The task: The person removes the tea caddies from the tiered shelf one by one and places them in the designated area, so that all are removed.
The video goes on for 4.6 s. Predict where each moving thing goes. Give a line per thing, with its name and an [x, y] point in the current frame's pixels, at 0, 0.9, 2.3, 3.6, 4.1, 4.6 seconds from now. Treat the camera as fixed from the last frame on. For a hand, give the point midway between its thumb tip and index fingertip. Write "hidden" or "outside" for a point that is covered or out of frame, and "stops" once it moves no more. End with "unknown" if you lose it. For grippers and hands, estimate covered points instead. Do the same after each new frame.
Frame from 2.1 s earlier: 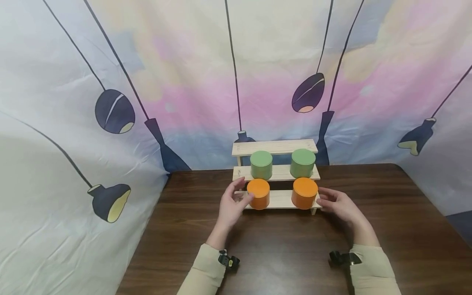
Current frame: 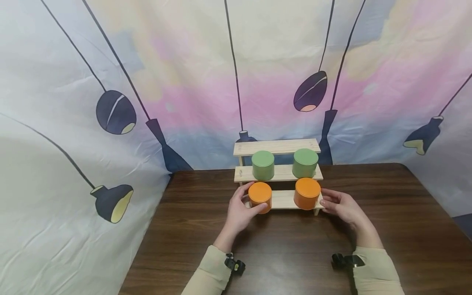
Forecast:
orange tea caddy: [260, 197] [242, 195] [165, 203] stops
left hand: [255, 193] [235, 193] [156, 200] [151, 202] [151, 198] [154, 193]

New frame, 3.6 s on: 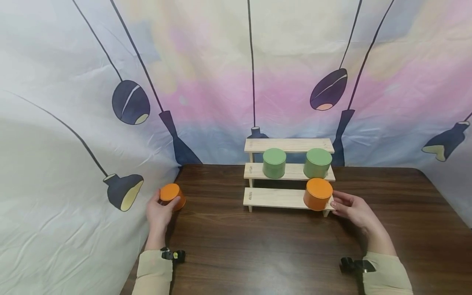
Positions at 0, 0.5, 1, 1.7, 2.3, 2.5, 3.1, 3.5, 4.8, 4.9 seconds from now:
left hand: [160, 194] [161, 190] [164, 186] [186, 176] [243, 181] [264, 183] [308, 187] [311, 188] [314, 191] [315, 192]

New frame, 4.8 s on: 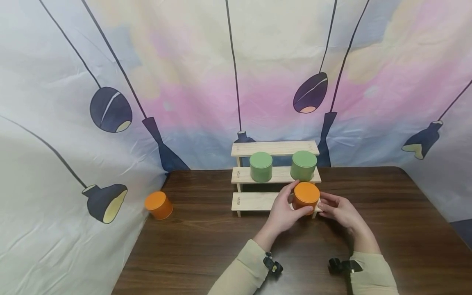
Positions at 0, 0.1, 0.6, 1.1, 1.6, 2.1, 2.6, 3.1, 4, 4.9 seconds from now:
orange tea caddy: [306, 197] [306, 199] [307, 201] [307, 204] [307, 203] [307, 203] [303, 202] [303, 202] [277, 199] [240, 203]
left hand: [301, 193] [302, 194] [303, 196] [305, 200] [304, 200] [304, 199] [301, 198] [300, 198] [274, 195] [234, 200]

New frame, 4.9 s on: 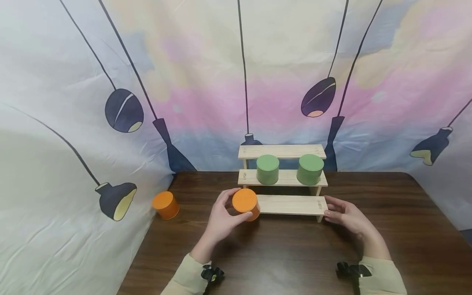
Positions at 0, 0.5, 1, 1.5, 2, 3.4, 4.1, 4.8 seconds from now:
orange tea caddy: [246, 204] [216, 199] [192, 200] [187, 203] stops
left hand: [240, 201] [211, 197] [187, 198] [180, 200] [179, 202] [178, 203] [176, 201] [177, 199]

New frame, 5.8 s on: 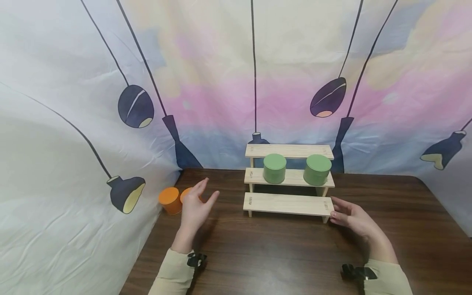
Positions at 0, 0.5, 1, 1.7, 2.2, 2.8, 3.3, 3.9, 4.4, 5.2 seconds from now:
left hand: [207, 186] [238, 182] [258, 170] [267, 165] stops

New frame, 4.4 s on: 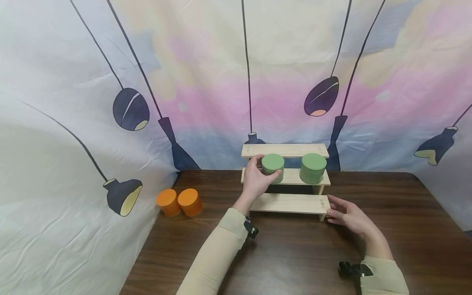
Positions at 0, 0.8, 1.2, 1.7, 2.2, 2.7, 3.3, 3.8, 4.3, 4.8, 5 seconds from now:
green tea caddy: [273, 168] [270, 170] [266, 173] [259, 180] [250, 187] [232, 191] [221, 189] [215, 194] [211, 196] stops
left hand: [267, 163] [265, 164] [259, 169] [253, 177] [242, 185] [224, 189] [214, 187] [209, 190] [205, 192] stops

